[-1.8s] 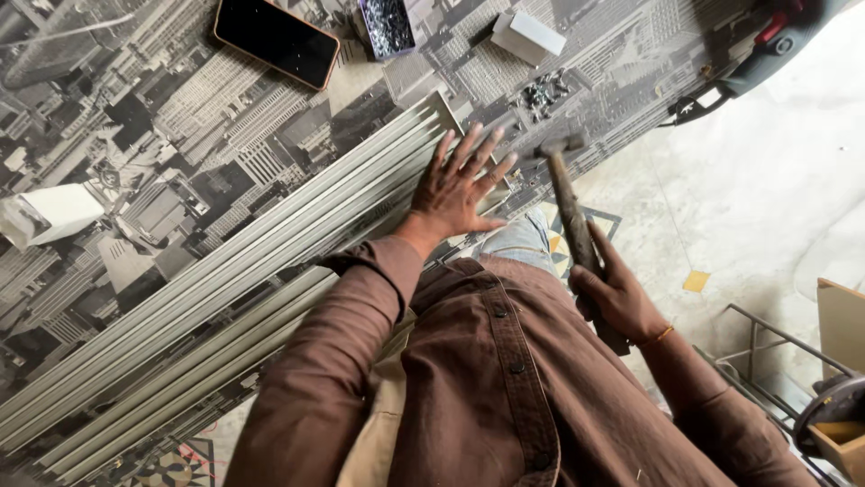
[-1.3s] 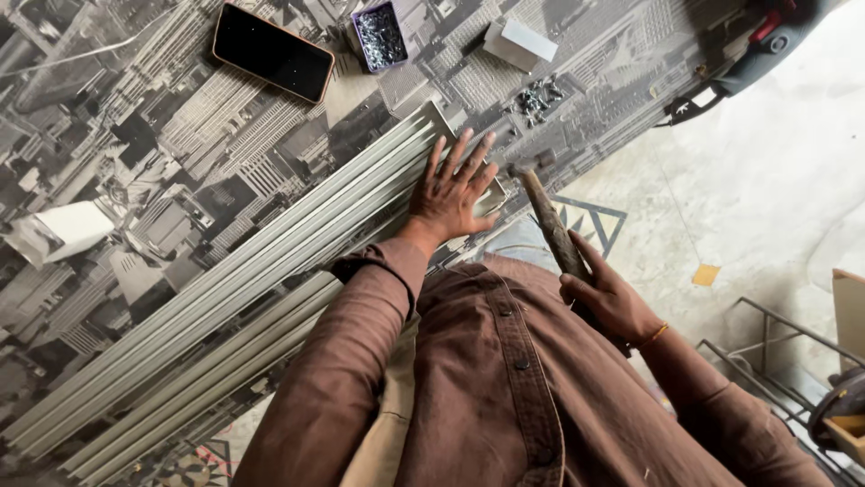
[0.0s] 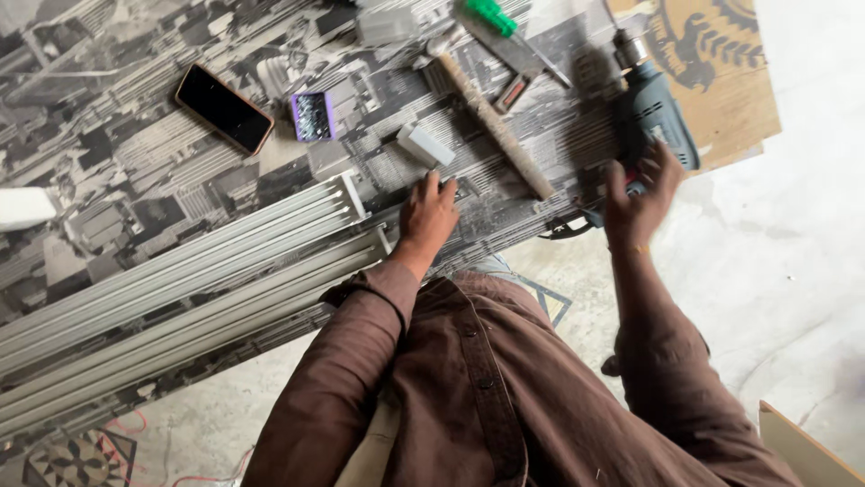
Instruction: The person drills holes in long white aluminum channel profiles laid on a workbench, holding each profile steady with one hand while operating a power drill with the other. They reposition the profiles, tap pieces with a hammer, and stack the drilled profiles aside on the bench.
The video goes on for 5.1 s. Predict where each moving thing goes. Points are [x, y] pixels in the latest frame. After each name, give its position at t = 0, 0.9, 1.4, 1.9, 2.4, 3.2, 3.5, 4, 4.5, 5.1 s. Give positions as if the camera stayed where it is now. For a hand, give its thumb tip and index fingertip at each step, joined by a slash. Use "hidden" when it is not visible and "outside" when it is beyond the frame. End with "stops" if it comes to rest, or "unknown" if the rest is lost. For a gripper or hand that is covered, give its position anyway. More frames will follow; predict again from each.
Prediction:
power drill: [651, 122] [662, 123] [716, 315] [521, 367] [470, 392] [476, 388] [470, 393] [495, 382] [491, 374] [440, 328]
left hand: [455, 200]/[454, 173] [424, 165]/[425, 165] [422, 181]/[422, 177] [333, 261]/[342, 258] [319, 267]/[337, 268] [334, 270]/[342, 275] [338, 271]/[347, 276] [334, 247]/[349, 265] [374, 291]/[344, 243] [382, 296]/[353, 252]
right hand: [612, 157]/[659, 128] [684, 124]/[652, 128] [751, 365]/[666, 301] [539, 419]/[537, 379] [481, 441]/[487, 409] [483, 442]/[504, 388] [478, 451]/[500, 387] [497, 442]/[510, 391] [506, 449]/[531, 371] [459, 401]/[482, 313]

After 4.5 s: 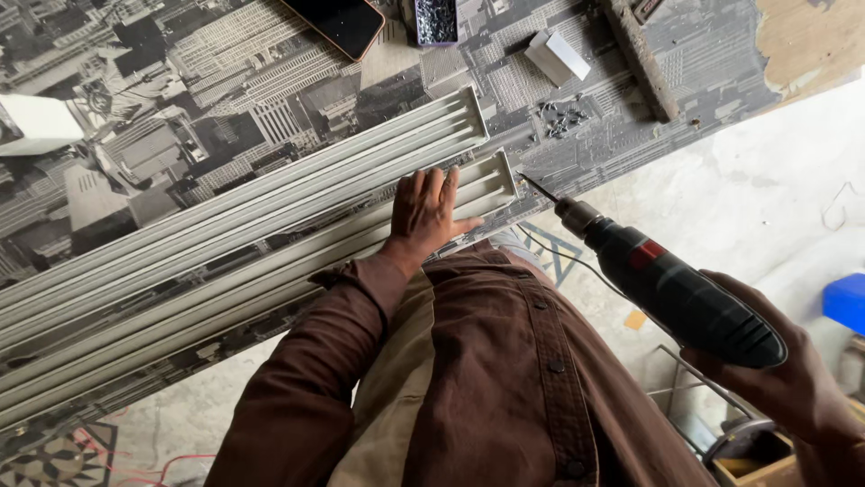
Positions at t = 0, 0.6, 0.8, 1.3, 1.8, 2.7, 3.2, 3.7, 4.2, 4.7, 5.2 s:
power drill: [670, 287] [642, 240] [634, 237] [624, 241] [612, 243] [593, 229] [672, 289] [616, 346] [619, 352] [621, 350] [621, 342]
left hand: [479, 223]/[454, 167] [484, 229]/[464, 177] [485, 231]/[465, 178] [487, 232]/[466, 180] [491, 232]/[474, 190] [490, 230]/[476, 192] [461, 203]/[445, 191] [455, 232]/[462, 224] [476, 213]/[484, 212] [487, 191]/[493, 213] [492, 188]/[496, 212]
right hand: [693, 359]/[706, 282] [670, 310]/[681, 218] [663, 304]/[674, 213] [658, 308]/[665, 220] [678, 302]/[639, 205] [649, 272]/[592, 203] [692, 362]/[707, 268] [626, 416]/[654, 343] [631, 423]/[656, 350] [633, 418]/[659, 343] [634, 411]/[660, 336]

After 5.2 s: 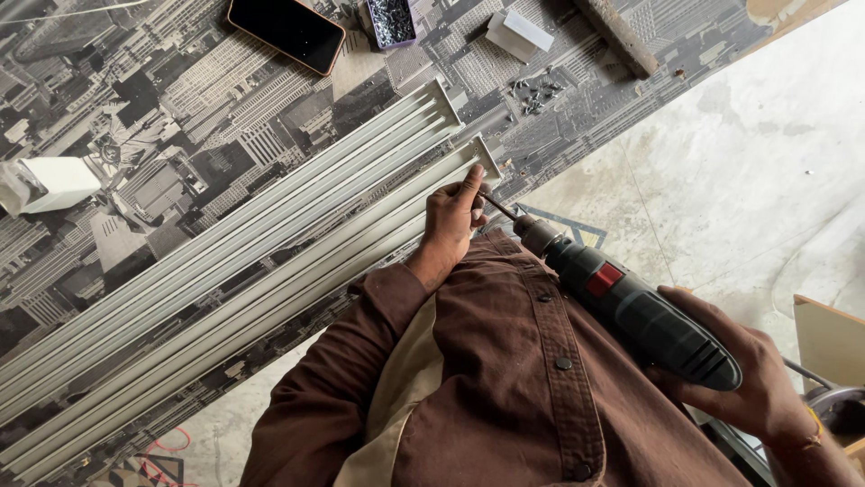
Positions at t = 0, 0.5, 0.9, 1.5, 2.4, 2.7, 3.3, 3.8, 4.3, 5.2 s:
power drill: [630, 306] [636, 285] [632, 275] [627, 262] [612, 244] [605, 246] [606, 233] [609, 227] [699, 255] [707, 285]
long white aluminum channel profile: [257, 314] [257, 314] [252, 313] [258, 294] [269, 284] [221, 310] stops
left hand: [477, 170]/[486, 195] [476, 197]/[457, 189] [456, 222]/[433, 180] [462, 215]/[434, 174] [469, 213]/[441, 176] [466, 200]/[445, 179] [466, 204]/[451, 183] [465, 206]/[447, 178] [416, 189]/[415, 185] [473, 191]/[479, 180]
right hand: [653, 376]/[670, 294] [650, 356]/[670, 279] [646, 346]/[667, 270] [652, 334]/[667, 252] [640, 308]/[651, 223] [654, 304]/[638, 220] [681, 281]/[629, 196] [676, 287]/[622, 205] [754, 329]/[730, 281] [762, 363]/[724, 273]

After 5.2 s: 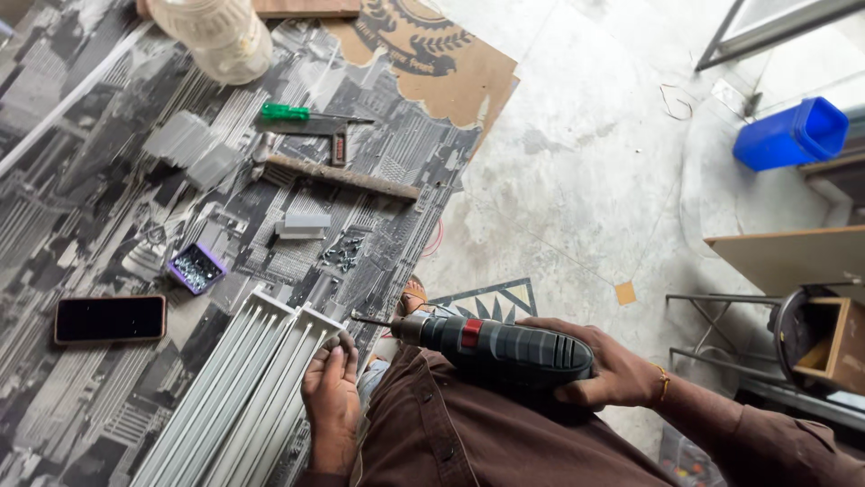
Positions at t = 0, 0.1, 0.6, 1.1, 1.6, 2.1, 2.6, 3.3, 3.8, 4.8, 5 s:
power drill: [503, 349] [507, 353] [499, 384] [479, 385] [460, 403] [437, 370] [433, 330] [398, 328] [392, 331] [374, 372] [363, 377]
long white aluminum channel profile: [205, 409] [205, 409] [205, 409] [205, 409] [205, 409] [205, 409] outside outside outside stops
left hand: [337, 350]/[338, 338] [337, 347]/[341, 336] [327, 352]/[334, 345] [305, 369]/[310, 362] [290, 378]/[294, 369] [296, 346]/[298, 335] [311, 340]/[275, 294] [326, 336]/[304, 287] stops
right hand: [559, 398]/[520, 325] [561, 405]/[523, 332] [552, 439]/[516, 358] [527, 437]/[496, 359] [508, 466]/[481, 378] [465, 424]/[456, 347] [467, 386]/[455, 307] [429, 381]/[418, 298] [418, 385]/[412, 298] [413, 394]/[370, 334] [403, 403]/[361, 345]

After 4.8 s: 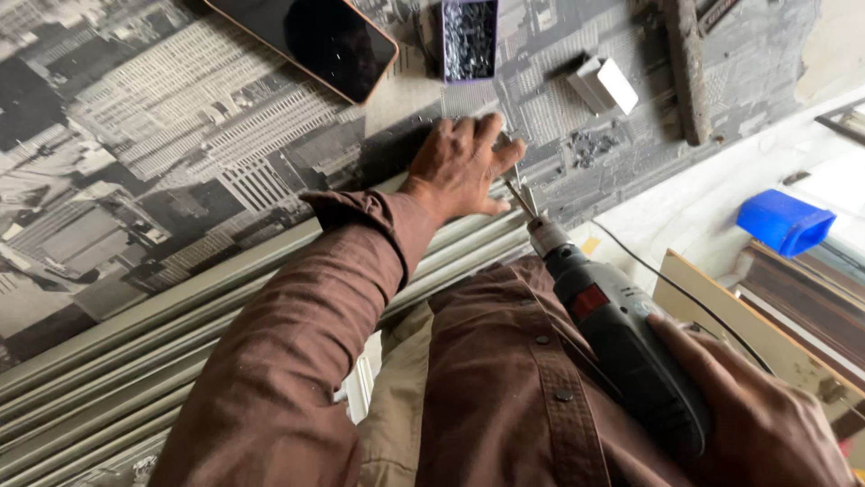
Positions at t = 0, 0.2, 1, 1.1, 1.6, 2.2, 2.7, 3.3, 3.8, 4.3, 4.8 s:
power drill: [619, 338] [608, 338] [619, 337] [618, 339] [618, 327] [630, 319] [678, 325] [629, 363] [643, 360] [681, 306] [701, 278]
left hand: [502, 206]/[514, 139] [497, 204]/[514, 142] [501, 208]/[510, 149] [500, 210]/[512, 150] [501, 209]/[512, 149] [497, 206]/[510, 112] [328, 111]/[332, 121] [468, 197]/[471, 158] [484, 206]/[493, 173] [454, 170]/[416, 121] [466, 183]/[425, 132]
right hand: [673, 402]/[660, 315] [663, 405]/[649, 322] [688, 399]/[656, 317] [686, 399]/[655, 317] [687, 392]/[651, 305] [668, 397]/[673, 294] [674, 402]/[695, 322] [656, 444]/[658, 343] [677, 451]/[666, 337] [685, 374]/[714, 298] [718, 358]/[748, 265]

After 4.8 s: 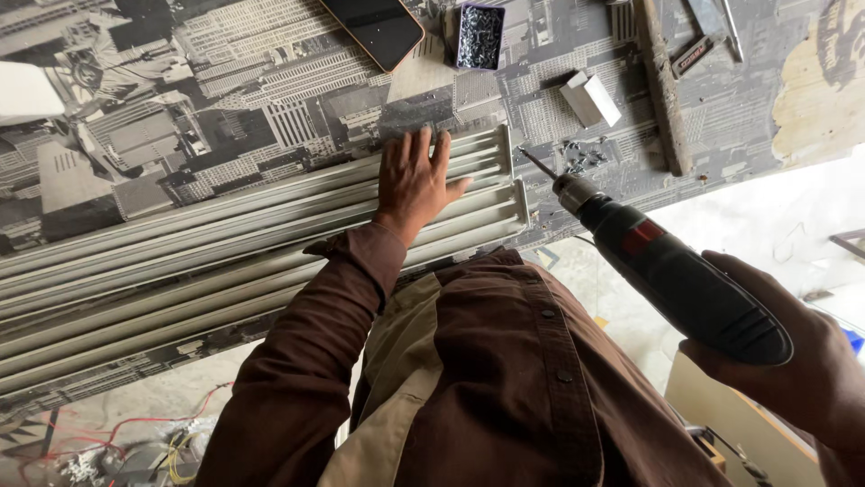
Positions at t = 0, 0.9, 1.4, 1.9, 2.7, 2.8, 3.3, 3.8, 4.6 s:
power drill: [673, 271] [663, 259] [646, 248] [644, 240] [624, 250] [638, 260] [658, 283] [618, 234] [783, 130]
left hand: [469, 183]/[440, 132] [483, 192]/[451, 143] [481, 186]/[449, 140] [487, 193]/[453, 140] [493, 196]/[458, 147] [496, 197]/[459, 149] [496, 199]/[458, 152] [490, 189]/[454, 139] [409, 210]/[358, 202]
right hand: [690, 352]/[716, 259] [681, 337]/[708, 238] [667, 326]/[686, 229] [669, 319]/[683, 224] [698, 299]/[671, 220] [725, 310]/[691, 240] [744, 329]/[703, 256] [675, 306]/[647, 212] [841, 147]/[775, 120]

